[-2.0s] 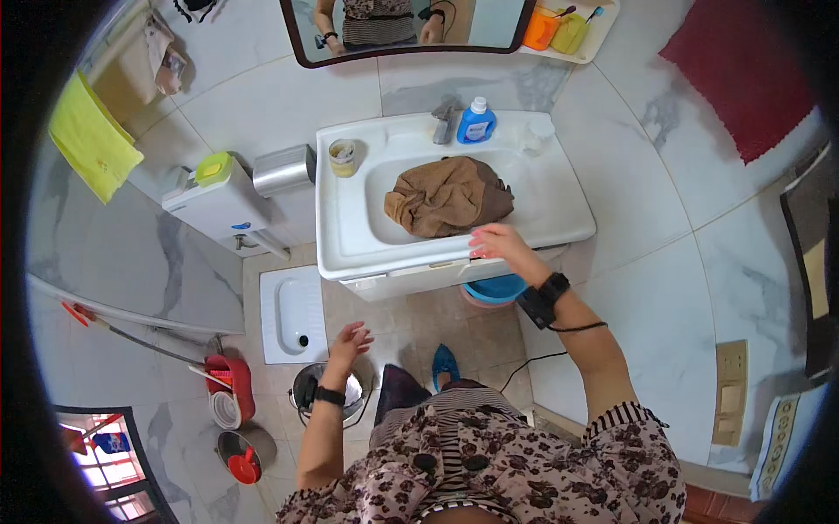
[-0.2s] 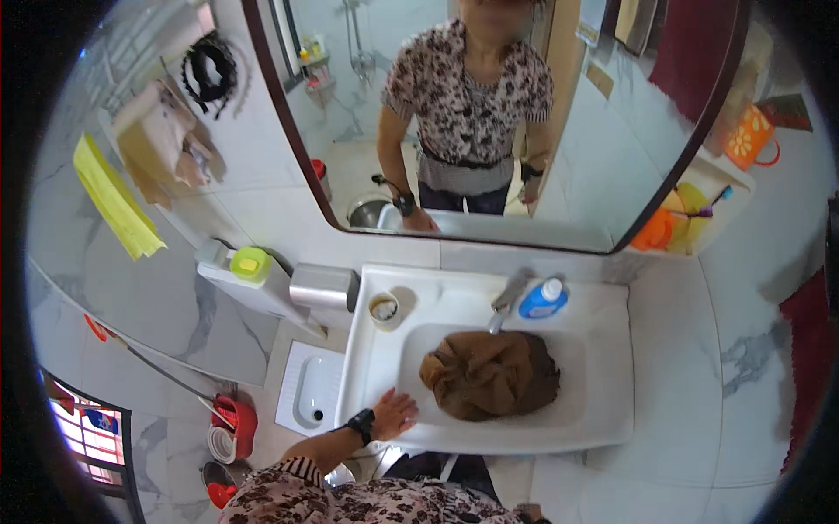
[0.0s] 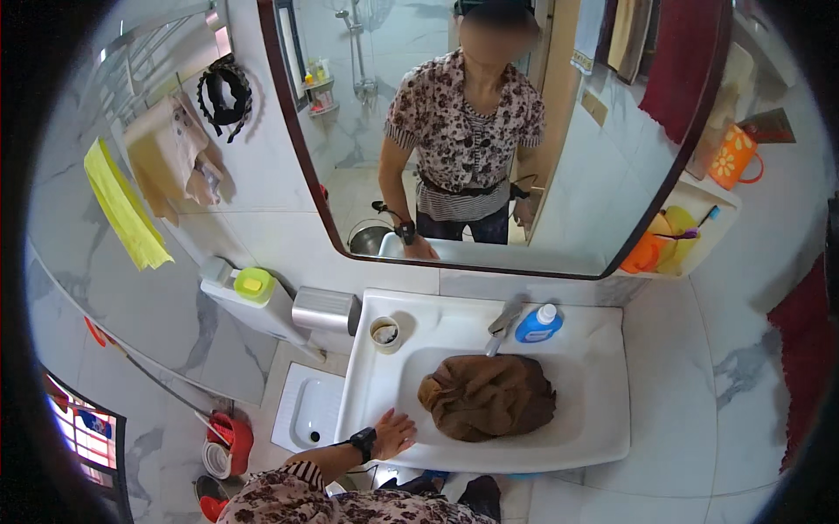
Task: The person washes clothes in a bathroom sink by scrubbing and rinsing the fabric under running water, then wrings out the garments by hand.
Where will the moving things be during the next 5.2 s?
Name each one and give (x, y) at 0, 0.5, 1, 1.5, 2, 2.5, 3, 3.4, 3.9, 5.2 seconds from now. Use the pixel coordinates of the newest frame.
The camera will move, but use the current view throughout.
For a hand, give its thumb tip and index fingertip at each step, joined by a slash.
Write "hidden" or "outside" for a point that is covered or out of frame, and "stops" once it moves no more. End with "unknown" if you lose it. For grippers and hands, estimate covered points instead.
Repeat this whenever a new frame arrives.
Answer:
metal faucet lever: (505, 318) (505, 318) (505, 318) (505, 318) (505, 318) (505, 318) (505, 318) (505, 318) hidden (481, 324)
left hand: (412, 439)/(414, 427) (413, 437)/(414, 422) (415, 437)/(416, 423) (417, 437)/(419, 423) (416, 437)/(418, 423) (415, 437)/(417, 424) (417, 436)/(418, 423) (412, 439)/(414, 426) (415, 430)/(416, 418) (393, 430)/(388, 427)
right hand: outside outside outside outside outside outside (520, 521)/outside outside (546, 398)/(537, 397) (454, 332)/(442, 329)

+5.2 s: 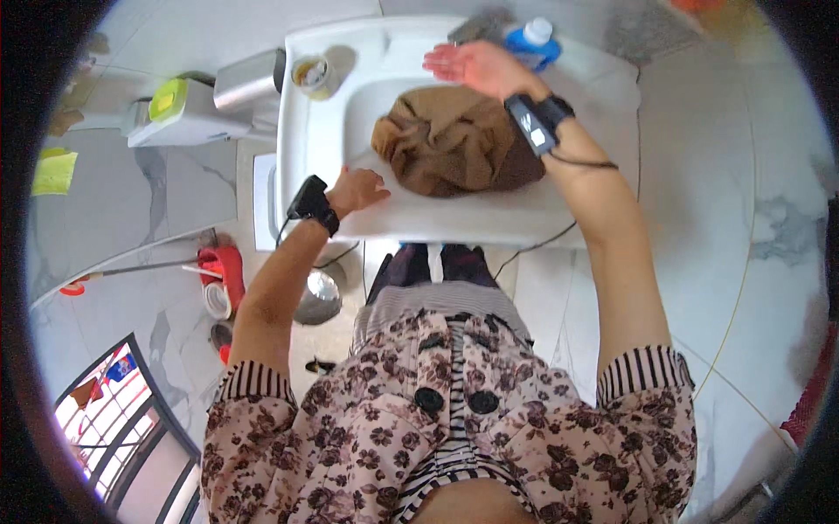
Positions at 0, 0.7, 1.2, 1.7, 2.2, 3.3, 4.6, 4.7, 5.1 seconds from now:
brown garment: (452, 141) (452, 141) (452, 141) (452, 141) (452, 141) (488, 163) (429, 154) (427, 151) (440, 165)
metal faucet lever: (475, 30) (437, 48) stops
left hand: (374, 192)/(368, 189) (435, 116)/(445, 116) (445, 102)/(467, 100) (458, 108)/(484, 107) (467, 134)/(471, 131) (475, 196)/(468, 134) (422, 155)/(404, 131) (421, 166)/(408, 139) (413, 142)/(356, 134)
right hand: (435, 49)/(418, 49) (471, 107)/(463, 115) (449, 91)/(447, 107) (449, 113)/(464, 120) (445, 169)/(425, 142) (489, 194)/(500, 136) (455, 146)/(456, 141) (459, 152)/(467, 143) (486, 129)/(496, 132)

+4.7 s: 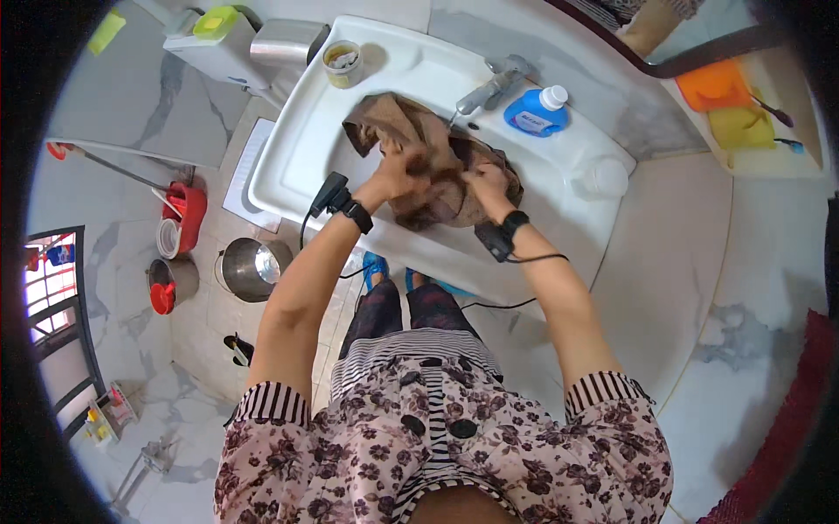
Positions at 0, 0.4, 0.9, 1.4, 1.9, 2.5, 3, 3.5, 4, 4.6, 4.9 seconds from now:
brown garment: (433, 162) (433, 173) (421, 146) (417, 153) (428, 171) (424, 170) (412, 172) (405, 166) (412, 172) (405, 157) (406, 161)
left hand: (423, 173)/(422, 144) (423, 149)/(373, 120) (422, 163)/(419, 126) (399, 124)/(370, 116) (430, 198)/(428, 192) (406, 130)/(385, 127) (432, 202)/(419, 180) (412, 198)/(409, 181) (402, 141)/(378, 134) (452, 151)/(421, 146) (422, 165)/(402, 152)
right hand: (460, 175)/(469, 170) (491, 164)/(496, 171) (443, 179)/(456, 160) (443, 131)/(446, 124) (436, 201)/(442, 191) (484, 156)/(490, 157) (433, 188)/(441, 181) (427, 182)/(435, 183) (476, 157)/(473, 158) (453, 172)/(433, 172) (491, 168)/(498, 157)

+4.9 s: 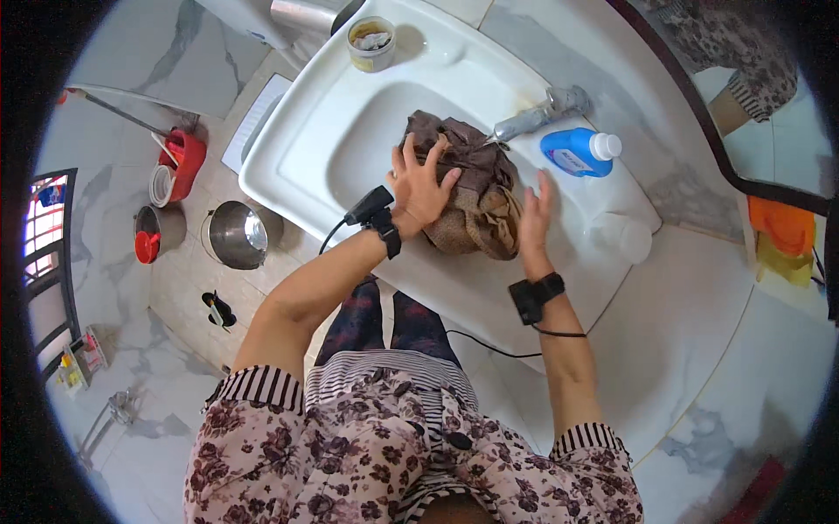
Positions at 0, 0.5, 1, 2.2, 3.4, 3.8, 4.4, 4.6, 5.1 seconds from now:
brown garment: (468, 187) (471, 179) (477, 187) (484, 196) (466, 205) (463, 189) (493, 211) (493, 226) (498, 211)
left hand: (462, 169)/(444, 150) (462, 185)/(457, 182) (474, 171)/(452, 124) (454, 170)/(457, 158) (434, 144)/(435, 148) (400, 132)/(407, 121) (442, 163)/(446, 162) (440, 209)/(430, 197) (455, 171)/(451, 160)
right hand: (528, 185)/(536, 173) (474, 176)/(487, 175) (502, 167)/(500, 167) (515, 222)/(519, 189) (459, 176)/(458, 165) (467, 180)/(454, 175) (466, 167)/(468, 162) (446, 214)/(459, 206) (470, 164)/(476, 170)

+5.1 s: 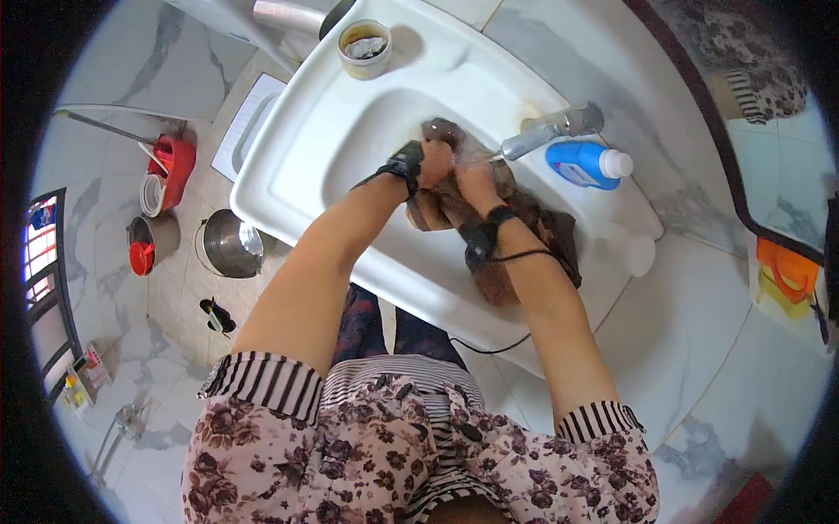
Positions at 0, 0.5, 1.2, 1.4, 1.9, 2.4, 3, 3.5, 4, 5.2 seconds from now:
brown garment: (488, 210) (468, 206) (490, 213) (477, 211) (481, 197) (496, 219) (505, 214) (502, 199) (491, 205) (475, 197)
left hand: (444, 172)/(440, 162) (464, 133)/(456, 143) (433, 190)/(442, 166) (445, 169)/(452, 152) (450, 119)/(438, 135) (441, 189)/(431, 180) (467, 162)/(458, 148) (490, 141)/(475, 134) (450, 165)/(441, 151) (453, 143)/(458, 128)
right hand: (459, 166)/(465, 170) (484, 149)/(475, 159) (444, 181)/(456, 180) (450, 152)/(461, 166) (489, 143)/(476, 152) (438, 192)/(449, 186) (471, 155)/(479, 165) (506, 138)/(480, 131) (462, 170)/(467, 166) (503, 166)/(488, 163)

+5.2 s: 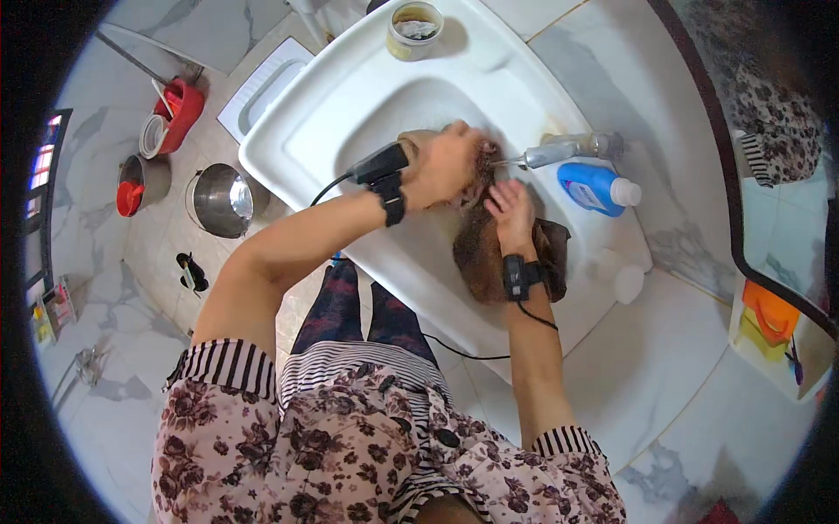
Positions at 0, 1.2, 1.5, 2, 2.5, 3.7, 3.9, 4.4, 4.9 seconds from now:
brown garment: (482, 203) (502, 205) (501, 192) (488, 203) (484, 206) (475, 211) (460, 201) (422, 167) (398, 157)
left hand: (476, 147)/(485, 133) (487, 138)/(486, 132) (479, 175)/(475, 161) (441, 185)/(457, 135) (452, 182)/(472, 148) (444, 145)/(455, 157) (433, 129)/(451, 145) (374, 84)/(399, 94) (354, 100)/(336, 83)
right hand: (515, 179)/(500, 173) (492, 154)/(487, 160) (519, 180)/(516, 184) (455, 170)/(472, 155) (467, 174)/(491, 173) (508, 228)/(542, 213) (497, 238)/(527, 223) (492, 194)/(489, 179) (427, 199)/(456, 165)

